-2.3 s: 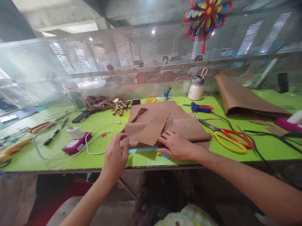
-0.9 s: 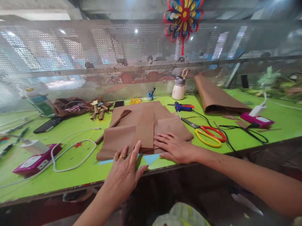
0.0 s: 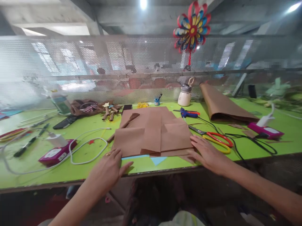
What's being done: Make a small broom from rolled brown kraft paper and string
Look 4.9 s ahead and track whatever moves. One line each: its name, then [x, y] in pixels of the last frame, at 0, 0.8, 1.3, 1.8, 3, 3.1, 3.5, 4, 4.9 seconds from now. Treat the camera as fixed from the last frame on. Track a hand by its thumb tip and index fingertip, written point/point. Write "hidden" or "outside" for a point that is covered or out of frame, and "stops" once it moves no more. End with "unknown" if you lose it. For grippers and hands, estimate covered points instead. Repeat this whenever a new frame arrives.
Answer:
brown kraft paper strip: [153, 131] [152, 132] [151, 130] [154, 130] [153, 131] [150, 130] [150, 125] [156, 120] [159, 113]
left hand: [131, 162]/[125, 156] [145, 128]/[145, 131] [144, 129]/[146, 130] unknown
right hand: [189, 152]/[189, 143] [159, 136]/[156, 135] [158, 135]/[156, 135] [163, 136]/[156, 133] [159, 138]/[153, 139] [161, 138]/[152, 136] [158, 133]/[153, 133] [158, 128]/[161, 135] [159, 126]/[161, 133]

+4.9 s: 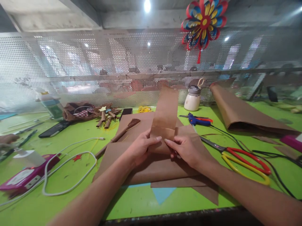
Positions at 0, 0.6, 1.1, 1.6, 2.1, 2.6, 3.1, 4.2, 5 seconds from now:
brown kraft paper strip: [165, 122] [166, 122] [164, 122] [167, 123] [168, 126] [169, 122] [168, 126] [161, 137] [154, 134]
left hand: [163, 140]/[166, 130] [165, 141]/[168, 130] [160, 135]/[164, 128] [161, 136]/[167, 132] [166, 143]/[167, 134] [167, 144]/[168, 134] [167, 146]/[168, 135] [162, 135]/[166, 136] [157, 140]/[156, 144]
right hand: [165, 141]/[168, 150] [165, 139]/[171, 149] [167, 136]/[169, 138] [168, 136]/[167, 136] [171, 135]/[168, 133] [170, 136]/[168, 133] [171, 137]/[168, 133] [166, 143]/[166, 140] [159, 166]/[154, 158]

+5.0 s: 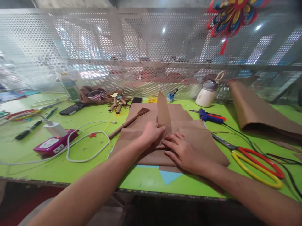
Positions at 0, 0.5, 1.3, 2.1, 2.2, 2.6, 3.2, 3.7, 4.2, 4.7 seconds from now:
brown kraft paper strip: [163, 122] [160, 123] [161, 131] [162, 132] [162, 133] [164, 133] [163, 135] stops
left hand: [166, 129]/[164, 132] [156, 127]/[155, 120] [166, 157]/[163, 157] [165, 160]/[161, 155] [165, 160]/[163, 154] [160, 162]/[161, 151] [168, 168]/[166, 154] [164, 169]/[160, 153] [164, 165]/[160, 154] [162, 162]/[160, 154]
right hand: [166, 152]/[162, 144] [165, 154]/[160, 146] [167, 158]/[163, 151] [172, 161]/[167, 150] [174, 161]/[169, 150] [177, 161]/[173, 149] [171, 164]/[165, 151] [177, 160]/[173, 154] [178, 158]/[175, 153] [177, 158]/[174, 152]

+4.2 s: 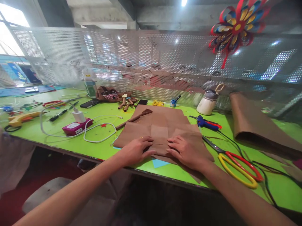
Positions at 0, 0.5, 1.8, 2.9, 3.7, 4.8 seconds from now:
brown kraft paper strip: [160, 132] [160, 131] [159, 129] [161, 124] [165, 132] [168, 125]
left hand: [156, 153]/[155, 146] [155, 150]/[155, 146] [154, 151]/[155, 145] [150, 137]/[148, 127] [166, 126]/[167, 127] [163, 125]/[167, 125]
right hand: [168, 150]/[167, 148] [168, 150]/[167, 146] [168, 129]/[166, 127] [165, 128]/[169, 128] [162, 136]/[163, 132] [170, 127]/[170, 131]

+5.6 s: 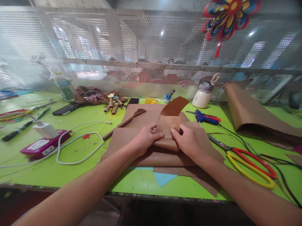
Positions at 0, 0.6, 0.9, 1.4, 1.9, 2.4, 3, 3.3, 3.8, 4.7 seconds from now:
brown kraft paper strip: [169, 127] [170, 127] [170, 128] [170, 128] [169, 127] [169, 127] [166, 128] [169, 130] [169, 143] [172, 138]
left hand: [169, 135]/[167, 128] [170, 137]/[169, 127] [170, 138]/[167, 126] [170, 137]/[165, 125] [169, 135]/[169, 125] [169, 135]/[169, 125] [158, 122]/[154, 119] [166, 128]/[164, 130] [166, 135]/[170, 136] [165, 129]/[161, 124]
right hand: [173, 129]/[179, 136] [174, 128]/[181, 134] [174, 128]/[179, 134] [174, 128]/[181, 135] [175, 125]/[185, 135] [174, 126]/[184, 136] [174, 126]/[176, 133] [173, 127]/[175, 134] [169, 136]/[166, 132] [181, 124]/[178, 121]

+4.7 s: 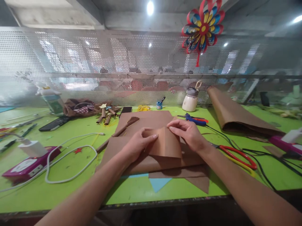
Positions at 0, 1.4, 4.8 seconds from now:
brown kraft paper strip: [165, 143] [162, 130] [156, 127]
scissors with red and yellow handles: [224, 151] [224, 151] [186, 154]
left hand: [157, 135]/[154, 130] [153, 134]/[157, 133] [142, 124]/[149, 124]
right hand: [171, 129]/[168, 127] [172, 132]/[168, 119] [175, 147]/[172, 150]

